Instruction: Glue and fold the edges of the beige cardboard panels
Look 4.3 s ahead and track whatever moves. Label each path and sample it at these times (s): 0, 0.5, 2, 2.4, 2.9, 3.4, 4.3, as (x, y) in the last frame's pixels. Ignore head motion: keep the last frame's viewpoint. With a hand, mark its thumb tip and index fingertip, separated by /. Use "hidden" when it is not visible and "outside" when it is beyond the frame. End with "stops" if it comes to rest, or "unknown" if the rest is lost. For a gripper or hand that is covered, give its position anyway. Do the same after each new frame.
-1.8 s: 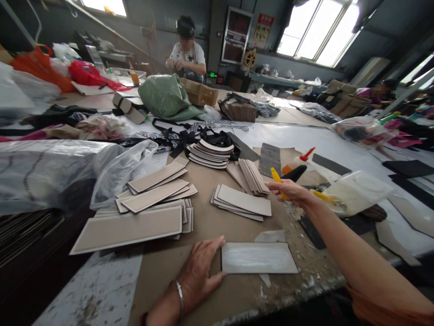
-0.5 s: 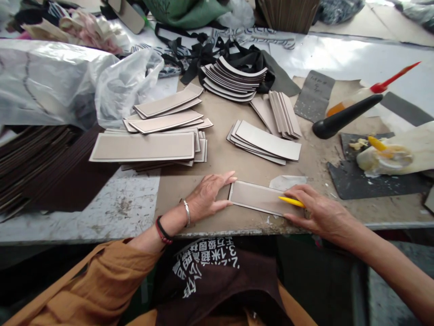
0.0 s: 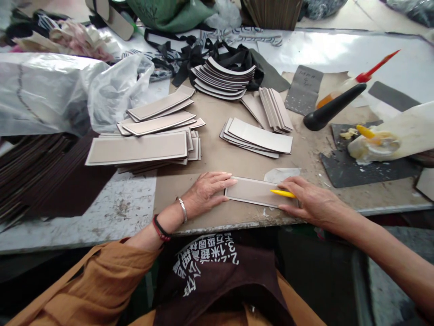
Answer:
yellow-handled glue brush: (285, 194) (283, 195) (310, 197) (303, 196) (304, 201) (301, 200) (316, 216)
left hand: (228, 197)/(236, 182) (228, 198)/(235, 180) (228, 198)/(237, 187) (229, 198)/(239, 188) (229, 198)/(238, 188) (242, 206)/(242, 190) (274, 223)/(274, 197)
right hand: (281, 204)/(276, 190) (282, 203)/(277, 190) (299, 210)/(297, 188) (296, 206)/(293, 189) (297, 207)/(292, 190) (296, 207)/(290, 191) (323, 211)/(307, 195)

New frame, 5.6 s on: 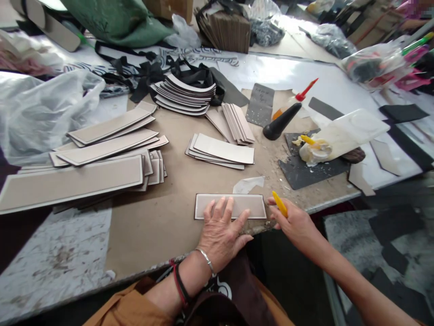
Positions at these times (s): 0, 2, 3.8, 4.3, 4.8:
yellow-handled glue brush: (281, 206) hidden hidden hidden (229, 156)
off-white dark-edged panel: (231, 206) (198, 202) (176, 215) (169, 210) (125, 128)
beige cardboard strip: (231, 206) (198, 202) (176, 215) (169, 210) (125, 128)
left hand: (251, 238)/(249, 212) (130, 168)/(158, 173) (70, 189)/(91, 184) (45, 191)/(71, 178) outside

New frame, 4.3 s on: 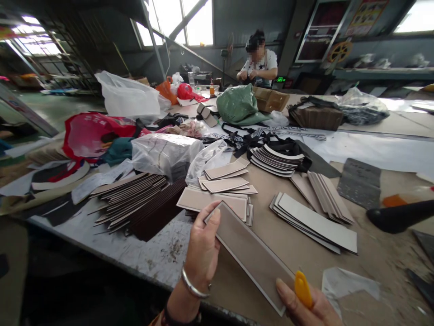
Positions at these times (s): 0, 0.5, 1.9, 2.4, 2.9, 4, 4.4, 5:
yellow-handled glue brush: hidden (339, 235) outside outside hidden outside outside outside
off-white dark-edged panel: (251, 256) (232, 176) stops
beige cardboard strip: (251, 256) (232, 176) stops
off-white dark-edged panel: (317, 221) (317, 221) (327, 262) (339, 277) (355, 298) (336, 283) (339, 285) (345, 288)
left hand: (221, 209)/(222, 204) (192, 182)/(181, 169) (288, 260)/(287, 239) unknown

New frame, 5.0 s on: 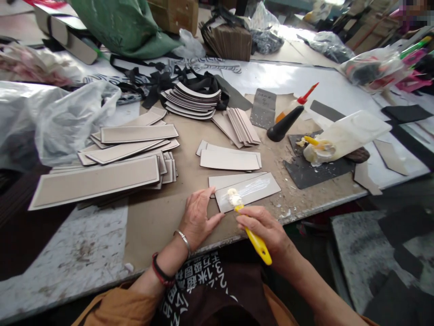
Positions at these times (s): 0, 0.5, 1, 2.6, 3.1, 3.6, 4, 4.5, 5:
yellow-handled glue brush: (251, 231) (282, 212) (256, 256) (263, 127) (268, 123) (284, 178) (277, 203) (273, 203) (273, 204)
off-white dark-edged panel: (248, 192) (246, 193) (248, 194) (250, 205) (250, 204) (247, 211) stops
beige cardboard strip: hidden hidden hidden (252, 124) (250, 121) (246, 176) (249, 208) stops
left hand: (219, 211)/(216, 189) (220, 211)/(217, 190) (219, 212)/(218, 192) (215, 221)/(214, 198) (211, 222)/(215, 197) (213, 222)/(212, 191) (213, 222)/(211, 191) (214, 220)/(214, 198) (216, 220)/(219, 204)
right hand: (246, 227)/(235, 221) (273, 211)/(267, 202) (246, 246)/(237, 240) (254, 132)/(259, 136) (253, 131)/(262, 136) (270, 191)/(268, 173) (273, 216)/(266, 198) (272, 215)/(262, 198) (271, 215)/(261, 198)

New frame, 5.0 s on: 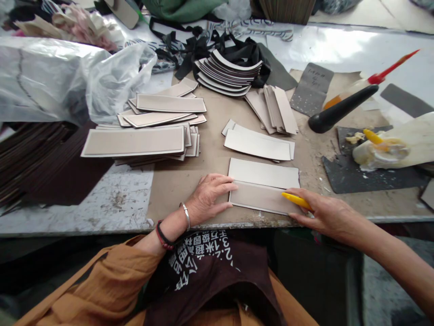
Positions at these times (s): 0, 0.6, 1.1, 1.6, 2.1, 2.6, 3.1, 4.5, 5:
yellow-handled glue brush: (297, 201) (295, 201) (293, 201) (300, 201) (311, 220) (293, 222) (289, 223) (318, 204) (291, 194)
off-white dark-edged panel: (267, 199) (264, 199) (265, 198) (265, 198) (270, 199) (265, 198) (264, 198) (273, 212) (247, 228)
beige cardboard strip: (267, 199) (264, 199) (265, 198) (265, 198) (270, 199) (265, 198) (264, 198) (273, 212) (247, 228)
left hand: (231, 203)/(237, 188) (231, 203)/(238, 196) (230, 203)/(239, 197) (251, 222)/(255, 203) (251, 222)/(256, 204) (261, 226)/(260, 203) (270, 232)/(272, 206) (272, 209)/(270, 204) (265, 204)/(255, 212)
right hand: (292, 213)/(284, 192) (292, 211)/(283, 192) (292, 210)/(282, 191) (297, 209)/(290, 188) (315, 223)/(307, 203) (312, 228)/(296, 204) (313, 227)/(293, 204) (300, 205)/(301, 214) (279, 195)/(281, 202)

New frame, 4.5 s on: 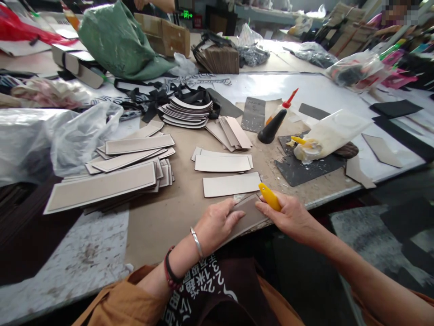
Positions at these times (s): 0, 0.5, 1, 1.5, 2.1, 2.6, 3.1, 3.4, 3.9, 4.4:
yellow-handled glue brush: (270, 197) (250, 195) (253, 184) (243, 181) (233, 204) (237, 209) (244, 212) (260, 197) (252, 190) (245, 191)
off-white dark-edged panel: (243, 216) (224, 236) (218, 229) (225, 222) (213, 199) (216, 196) (206, 192) (209, 195) (211, 241) (210, 238)
beige cardboard strip: (243, 216) (224, 236) (218, 229) (225, 222) (213, 199) (216, 196) (206, 192) (209, 195) (211, 241) (210, 238)
left hand: (242, 212)/(240, 209) (234, 210)/(229, 220) (225, 193)/(231, 196) (225, 195)/(227, 189) (204, 172)/(206, 171) (215, 178)/(219, 178) (200, 174)/(204, 173) (185, 186)/(182, 182) (220, 231)/(229, 251) (222, 234)/(221, 245)
right hand: (258, 203)/(262, 210) (241, 199)/(246, 204) (235, 192)/(241, 196) (233, 184)/(239, 191) (218, 212)/(227, 220) (220, 217)/(233, 226) (226, 215)/(237, 222) (243, 199)/(251, 205) (236, 198)/(241, 203) (231, 195)/(238, 206)

